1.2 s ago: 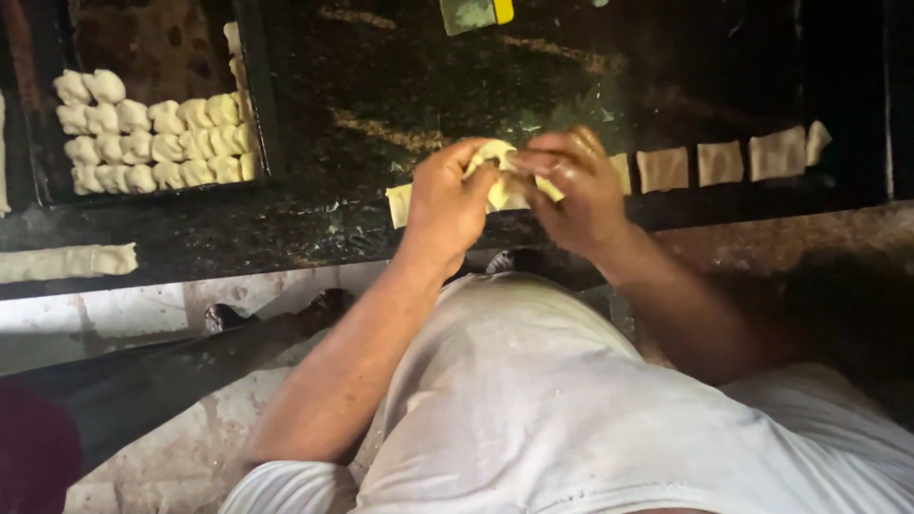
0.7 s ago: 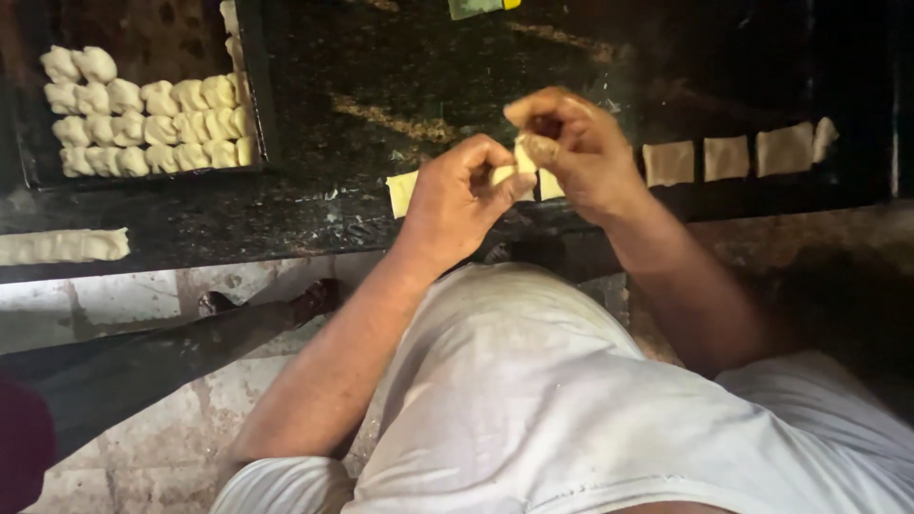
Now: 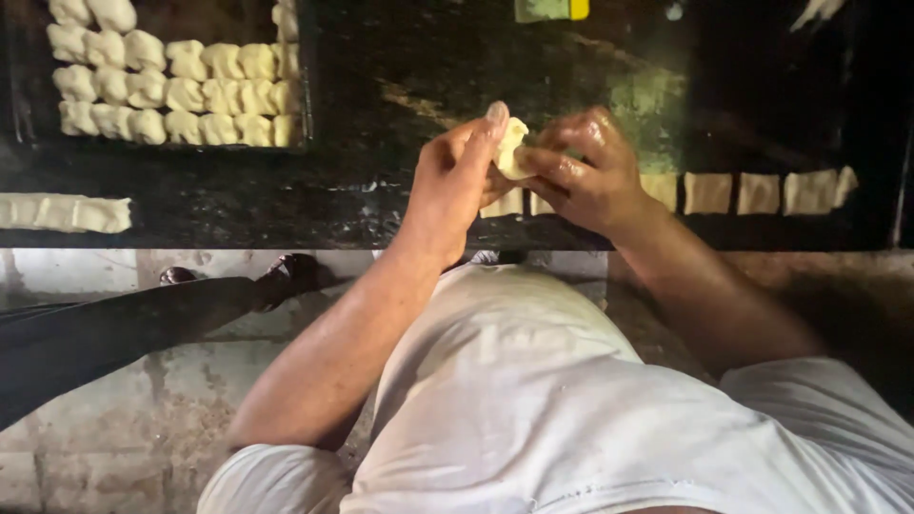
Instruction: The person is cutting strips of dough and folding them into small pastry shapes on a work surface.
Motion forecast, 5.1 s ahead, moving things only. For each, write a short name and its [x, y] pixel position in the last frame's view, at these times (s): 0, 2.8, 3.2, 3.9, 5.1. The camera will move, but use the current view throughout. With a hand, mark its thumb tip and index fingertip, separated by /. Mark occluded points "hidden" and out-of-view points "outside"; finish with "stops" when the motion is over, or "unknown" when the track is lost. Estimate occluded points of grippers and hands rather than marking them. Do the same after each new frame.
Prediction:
square dough piece: hidden [471, 152] [473, 157] [402, 100] [506, 150]
thin dough strip: hidden hidden hidden [447, 108] [430, 113]
left hand: [502, 132]/[517, 131] [475, 170]/[479, 147] [479, 172]/[481, 150] [414, 107]/[404, 81] [513, 170]/[513, 162]

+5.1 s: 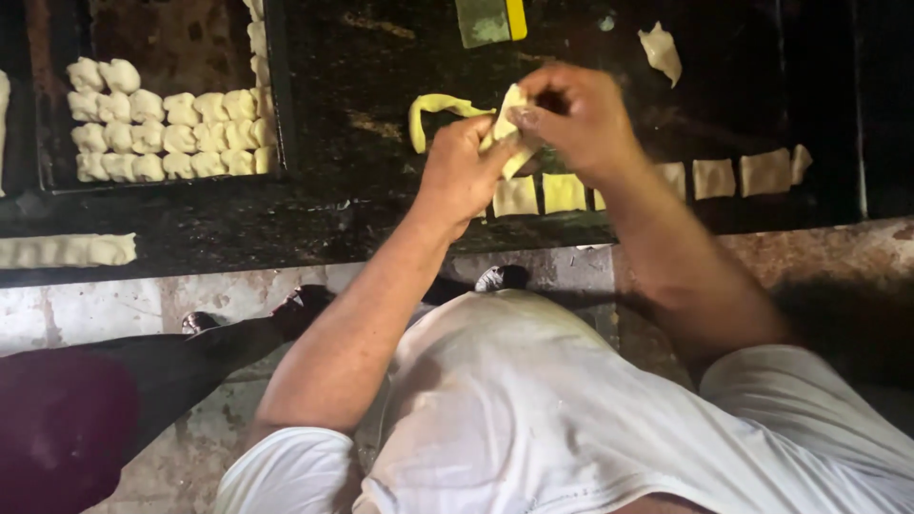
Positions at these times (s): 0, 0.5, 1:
square dough piece: [508, 123] [522, 141] [508, 154]
left hand: [518, 146]/[518, 140] [506, 139]/[507, 133] [514, 167]/[514, 133]
right hand: [514, 123]/[516, 107] [526, 152]/[529, 136] [500, 141]/[515, 123]

